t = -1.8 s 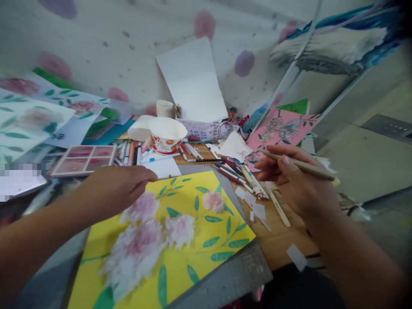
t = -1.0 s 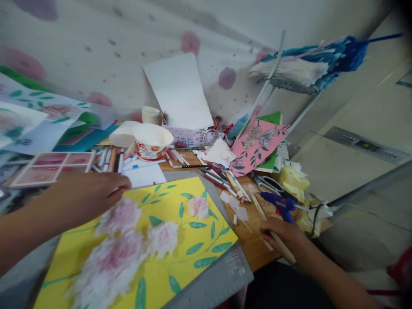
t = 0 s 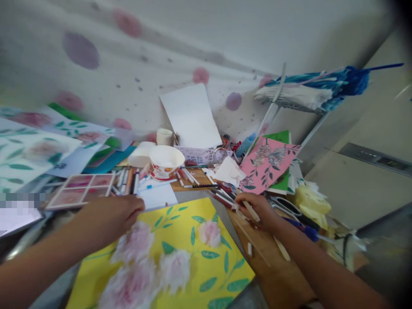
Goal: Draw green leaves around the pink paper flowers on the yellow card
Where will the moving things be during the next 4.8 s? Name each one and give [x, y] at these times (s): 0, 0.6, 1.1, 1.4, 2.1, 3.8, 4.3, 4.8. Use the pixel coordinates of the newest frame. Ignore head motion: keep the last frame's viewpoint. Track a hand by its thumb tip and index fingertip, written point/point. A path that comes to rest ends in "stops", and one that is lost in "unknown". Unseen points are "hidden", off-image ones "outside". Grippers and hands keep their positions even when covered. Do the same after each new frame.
yellow card with pink paper flowers: [164, 264] [164, 264] [164, 264] [161, 282] [161, 282] [177, 302] [175, 280] [182, 268]
beige pen: [249, 209] [171, 146] [233, 180] [269, 267] [262, 250] [249, 221] [252, 212] [257, 229]
left hand: [136, 211]/[138, 219] [138, 218]/[135, 218] [140, 217]/[139, 214] [138, 214]/[144, 212] [143, 214]/[146, 214] [164, 222]/[160, 226] [160, 216]/[155, 220] [162, 211]/[152, 210]
right hand: [233, 208]/[229, 200] [160, 148]/[160, 143] [223, 182]/[221, 176] [255, 264]/[246, 249] [252, 249]/[245, 240] [241, 217]/[237, 212] [238, 214]/[242, 202] [241, 226]/[245, 220]

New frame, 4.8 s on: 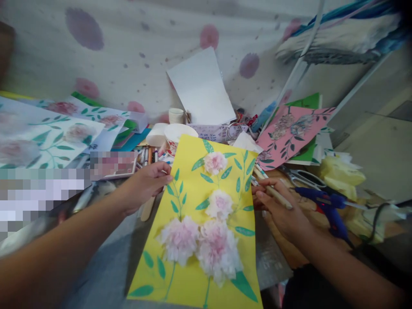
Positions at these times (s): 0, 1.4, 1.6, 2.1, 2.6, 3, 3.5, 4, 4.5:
yellow card with pink paper flowers: [203, 219] [216, 228] [216, 228] [216, 228] [216, 228] [216, 227] [216, 227] stops
beige pen: [274, 193] [234, 211] [237, 210] [238, 209] [238, 210] [238, 210] [236, 210] [237, 212] [221, 219]
left hand: [180, 178]/[171, 178] [183, 203]/[177, 212] [183, 202]/[177, 212] [183, 202]/[176, 212] [183, 202]/[175, 211] [183, 202]/[175, 210] [183, 203]/[175, 210] [183, 204]/[175, 212] [181, 207]/[176, 218]
right hand: [257, 191]/[260, 187] [221, 210]/[226, 217] [224, 208]/[228, 214] [226, 207]/[229, 213] [225, 207]/[230, 215] [223, 207]/[227, 213] [223, 208]/[226, 214] [226, 217]/[225, 210] [207, 221]/[208, 226]

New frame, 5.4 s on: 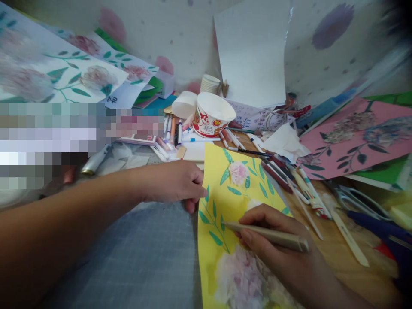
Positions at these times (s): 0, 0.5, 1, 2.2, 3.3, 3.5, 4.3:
beige pen: [265, 234] [267, 236] [268, 238] [259, 246] [265, 245] [263, 245] [263, 225]
right hand: [241, 229]/[238, 236] [243, 227]/[243, 238] [243, 230]/[243, 242] [234, 242]/[233, 253] [239, 239]/[239, 252] [237, 240]/[238, 253] [237, 220]/[236, 221]

